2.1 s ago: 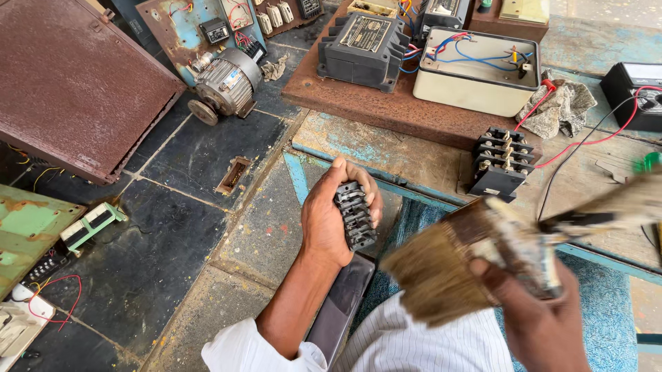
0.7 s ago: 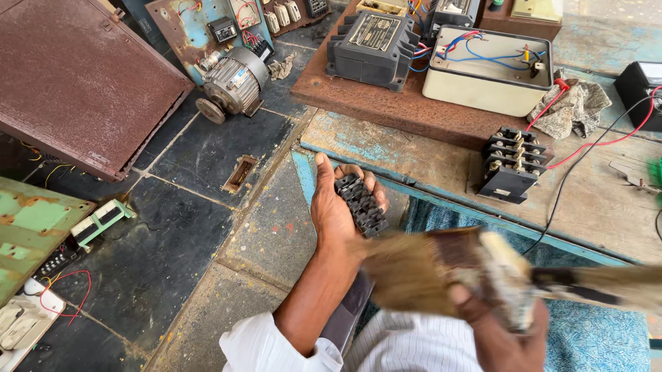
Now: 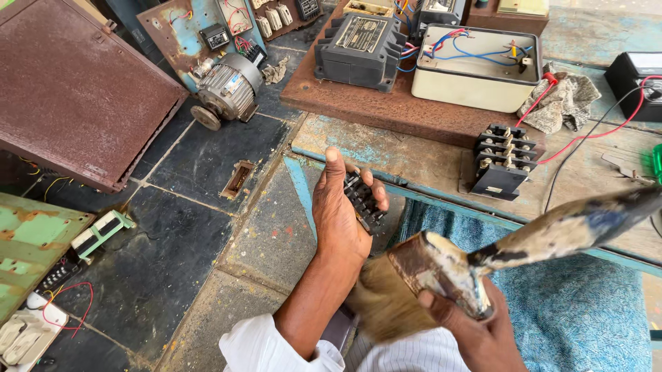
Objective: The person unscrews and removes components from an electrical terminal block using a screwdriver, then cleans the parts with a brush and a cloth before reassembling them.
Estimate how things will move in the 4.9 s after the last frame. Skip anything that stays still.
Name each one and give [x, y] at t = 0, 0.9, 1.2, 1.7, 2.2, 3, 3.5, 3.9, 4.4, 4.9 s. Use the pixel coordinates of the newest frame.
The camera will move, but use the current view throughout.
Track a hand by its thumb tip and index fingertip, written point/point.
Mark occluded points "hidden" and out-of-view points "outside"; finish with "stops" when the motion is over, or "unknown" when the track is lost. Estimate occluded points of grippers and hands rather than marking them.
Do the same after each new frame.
black slotted plastic terminal block part: [363, 202] [377, 202] [381, 202] [375, 202] [356, 193] [368, 222] [360, 225] [353, 219] [345, 223] [346, 237]
wide worn paintbrush: [455, 274] [468, 258] [543, 234] [531, 243] [489, 263] [505, 263] [489, 279] [450, 288] [474, 267] [478, 273]
left hand: [326, 153]/[349, 169] [363, 184]/[375, 175] [356, 173]/[366, 176] [346, 171]/[362, 175] [346, 181]/[360, 187] [357, 192]/[366, 189] [336, 172]/[352, 191] [332, 174]/[345, 192] [325, 171]/[340, 191] [315, 172]/[330, 194]
right hand: [432, 289]/[444, 264] [437, 277]/[442, 251] [507, 257]/[520, 244] [496, 271]/[516, 241] [458, 283]/[479, 242] [496, 290]/[496, 257] [466, 305]/[474, 276] [418, 317]/[426, 275] [454, 288]/[457, 255] [450, 294]/[456, 252]

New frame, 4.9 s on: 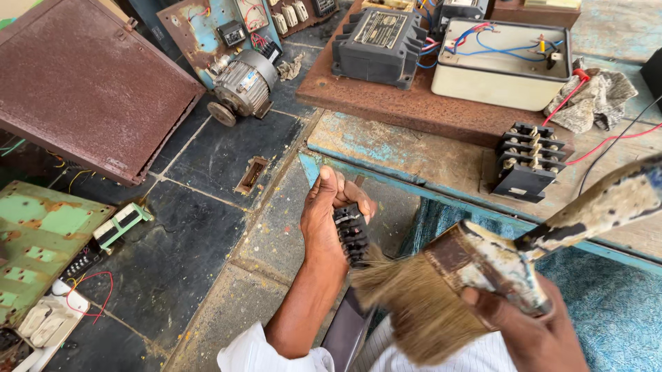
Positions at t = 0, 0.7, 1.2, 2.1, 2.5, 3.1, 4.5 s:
black slotted plastic terminal block part: [352, 234] [359, 235] [355, 217] [371, 227] [559, 248] [591, 256] [574, 248]
wide worn paintbrush: [488, 271] [524, 240] [491, 276] [570, 256] outside outside outside
left hand: [320, 169]/[335, 190] [322, 167]/[345, 185] [307, 171]/[332, 185] [325, 164]/[345, 185] [582, 154]/[573, 179] [608, 168]/[601, 195] [575, 148]/[594, 189]
right hand: [459, 292]/[465, 249] [522, 262]/[540, 224] [495, 285]/[539, 240] [510, 282]/[520, 258] outside outside outside

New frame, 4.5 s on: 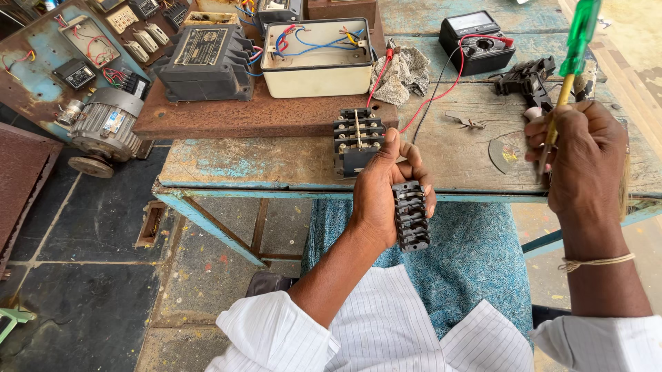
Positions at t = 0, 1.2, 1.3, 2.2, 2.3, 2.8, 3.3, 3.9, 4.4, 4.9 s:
black slotted plastic terminal block part: [411, 216] [392, 228] [394, 232] [390, 229] [392, 236] [385, 260] [409, 232] [376, 201] [356, 189] [358, 190]
green-handled screwdriver: [567, 83] [471, 48] [462, 47] [425, 176] [403, 202] [418, 222] [441, 191] [416, 205] [532, 207] [511, 223]
dirty grey cloth rag: [401, 73] [423, 67] [418, 64] [445, 161] [444, 163] [450, 177] [450, 164] [453, 180] [408, 219] [400, 233]
left hand: [384, 131]/[412, 160] [401, 155]/[419, 151] [410, 160]/[412, 139] [357, 144]/[395, 150] [362, 145]/[392, 147] [396, 162]/[394, 170] [409, 199]/[418, 205] [386, 202]/[386, 185] [376, 219]/[372, 177] [377, 222]/[373, 179]
right hand: [566, 107]/[550, 115] [458, 58]/[459, 66] [449, 53]/[452, 59] [412, 195]/[410, 195] [391, 216]/[395, 203] [401, 233]/[393, 220] [424, 203]/[423, 198] [401, 217]/[413, 200] [509, 182]/[481, 199] [537, 200]/[499, 219]

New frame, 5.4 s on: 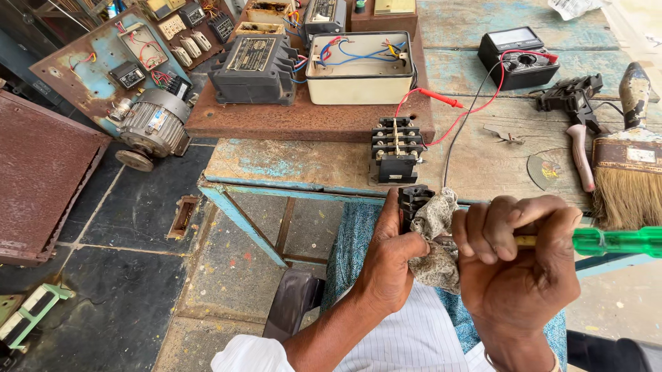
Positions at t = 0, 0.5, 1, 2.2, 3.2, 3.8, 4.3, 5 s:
black slotted plastic terminal block part: [414, 210] [410, 208] [424, 211] [392, 199] [393, 198] [408, 212] [404, 203] [413, 207]
green-handled screwdriver: [564, 242] [586, 248] [528, 249] [448, 309] [450, 326] [487, 251] [530, 299] [495, 340]
dirty grey cloth rag: [435, 243] [435, 248] [427, 278] [418, 244] [423, 245] [416, 271] [429, 270] [425, 270]
left hand: [422, 245]/[425, 183] [405, 211]/[414, 188] [426, 216]/[430, 204] [413, 203]/[396, 185] [403, 198]/[403, 191] [397, 198]/[423, 199] [408, 200]/[414, 189] [412, 209]/[421, 194]
right hand: [575, 218]/[518, 234] [593, 215]/[533, 246] [512, 229]/[479, 256] [421, 254]/[418, 240] [425, 267]/[421, 254] [462, 230]/[437, 244] [492, 251]/[453, 249] [465, 278]/[444, 269]

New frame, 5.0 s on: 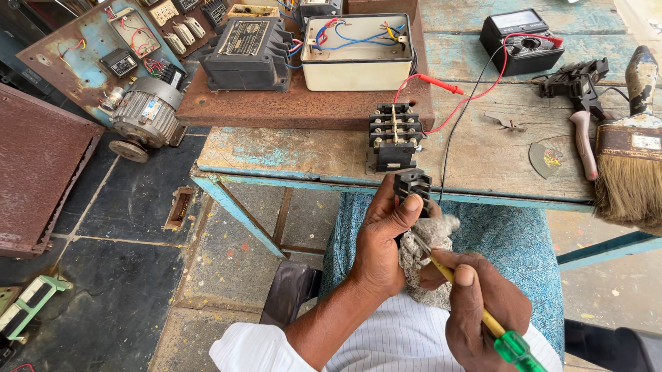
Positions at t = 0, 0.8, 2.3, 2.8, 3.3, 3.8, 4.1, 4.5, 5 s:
black slotted plastic terminal block part: [414, 193] [420, 201] [408, 201] [411, 203] [415, 215] [415, 210] [408, 199] [401, 208] [409, 212]
green-handled screwdriver: [496, 330] [467, 323] [480, 304] [518, 317] [525, 266] [518, 286] [438, 329] [526, 329] [496, 333]
dirty grey cloth rag: [425, 258] [428, 263] [421, 259] [427, 266] [416, 269] [415, 262] [432, 237] [432, 259] [424, 256]
left hand: [413, 195]/[422, 181] [444, 218]/[432, 192] [409, 232]/[423, 209] [412, 235]/[428, 209] [389, 191]/[423, 220] [385, 185]/[423, 209] [394, 194]/[412, 209] [367, 190]/[409, 198] [383, 197]/[425, 215]
right hand: [466, 266]/[444, 258] [444, 255]/[439, 255] [434, 250]/[438, 228] [454, 244]/[439, 243] [464, 232]/[425, 239] [457, 237]/[422, 237] [416, 260]/[410, 240] [484, 257]/[455, 250] [449, 268]/[425, 267]

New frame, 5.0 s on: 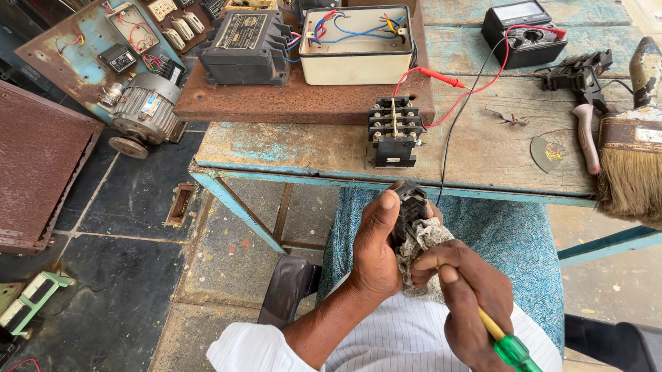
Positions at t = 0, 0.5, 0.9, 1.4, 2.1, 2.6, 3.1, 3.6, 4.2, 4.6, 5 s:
green-handled screwdriver: [496, 332] [511, 335] [485, 343] [536, 271] [474, 294] [518, 332] [489, 325] [447, 315] [486, 321] [544, 310] [468, 335]
dirty grey cloth rag: [423, 254] [425, 257] [423, 255] [418, 266] [420, 238] [416, 252] [411, 247] [416, 250] [419, 255] [428, 263] [429, 249]
left hand: [381, 194]/[424, 212] [394, 199]/[419, 206] [406, 214]/[424, 220] [395, 205]/[423, 220] [401, 199]/[422, 205] [377, 180]/[415, 206] [383, 193]/[412, 216] [381, 190]/[414, 213] [406, 233]/[428, 215] [415, 244]/[436, 227] [418, 245]/[438, 228]
right hand: [448, 266]/[424, 265] [464, 269]/[437, 268] [454, 280]/[431, 269] [472, 239]/[450, 250] [428, 265]/[411, 272] [457, 281]/[438, 289] [439, 271]/[417, 273] [404, 262]/[437, 229] [431, 254]/[438, 231] [481, 238]/[441, 256] [428, 251]/[425, 253]

